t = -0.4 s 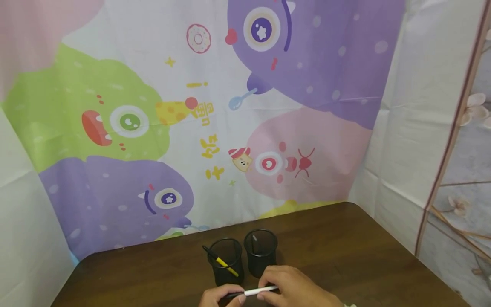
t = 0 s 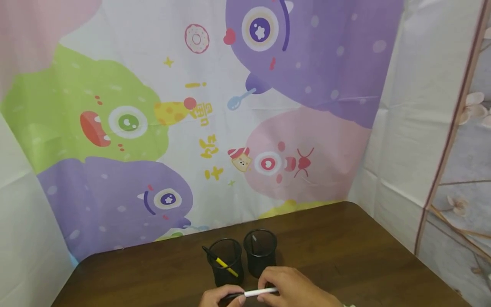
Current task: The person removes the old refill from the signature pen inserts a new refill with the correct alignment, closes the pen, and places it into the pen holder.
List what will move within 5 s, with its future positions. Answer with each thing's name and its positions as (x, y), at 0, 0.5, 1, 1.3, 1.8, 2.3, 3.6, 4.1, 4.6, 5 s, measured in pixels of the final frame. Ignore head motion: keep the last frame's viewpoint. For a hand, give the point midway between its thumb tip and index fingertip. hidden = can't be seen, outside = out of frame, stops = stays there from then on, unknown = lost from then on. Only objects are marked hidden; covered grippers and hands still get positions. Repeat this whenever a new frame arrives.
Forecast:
white pen barrel: (261, 292) (256, 292) (260, 290) (260, 290) (260, 290) (262, 289) (264, 284) (266, 284) (268, 282) (270, 280)
right hand: (256, 287) (254, 288) (255, 288) (255, 288) (255, 286) (256, 285) (260, 280) (261, 279) (263, 277) (264, 275)

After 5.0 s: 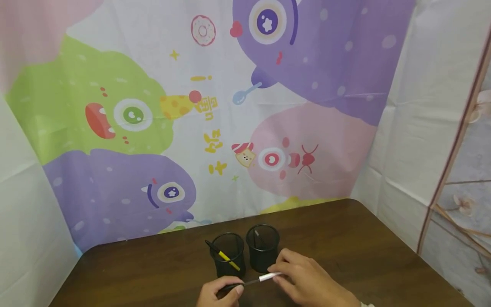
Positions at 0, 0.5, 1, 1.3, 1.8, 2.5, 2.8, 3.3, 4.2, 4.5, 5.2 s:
white pen barrel: (272, 275) (276, 272) (282, 272) (286, 272) (296, 274) (305, 277) (306, 277) (304, 279) (301, 283) (300, 284) (293, 284)
right hand: (267, 270) (271, 268) (276, 269) (281, 269) (291, 271) (299, 275) (299, 274) (298, 276) (296, 278) (296, 277) (293, 275)

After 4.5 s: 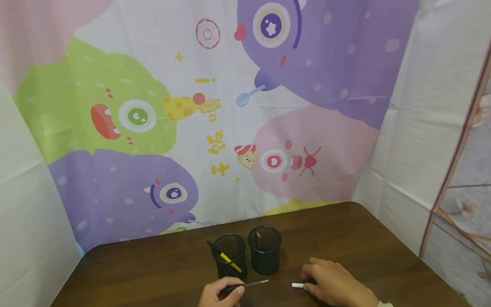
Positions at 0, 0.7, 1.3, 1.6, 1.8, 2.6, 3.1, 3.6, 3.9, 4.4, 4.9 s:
white pen barrel: (302, 286) (320, 286) stops
right hand: (298, 279) (294, 277) (285, 274) (279, 272) (275, 273) (267, 275) (262, 279) (256, 277) (255, 277) (253, 278) (252, 281)

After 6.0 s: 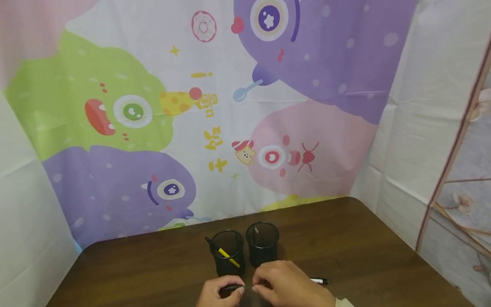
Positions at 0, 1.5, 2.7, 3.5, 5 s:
thin pen refill: (249, 285) (252, 284) (253, 282) (255, 277) (262, 273)
right hand: (250, 282) (255, 278) (257, 276) (260, 272) (268, 264)

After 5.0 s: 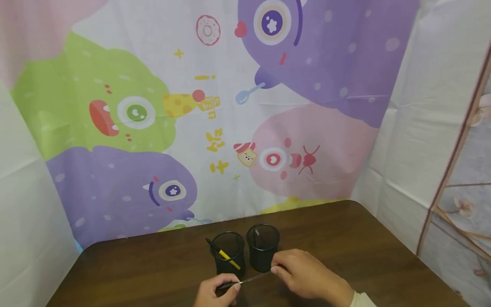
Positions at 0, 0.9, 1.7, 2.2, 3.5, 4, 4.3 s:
thin pen refill: (263, 275) (262, 277) (261, 282) (260, 281) (257, 287) hidden hidden
right hand: (269, 266) (267, 271) (264, 275) (263, 275) (260, 277) (258, 275) (258, 272)

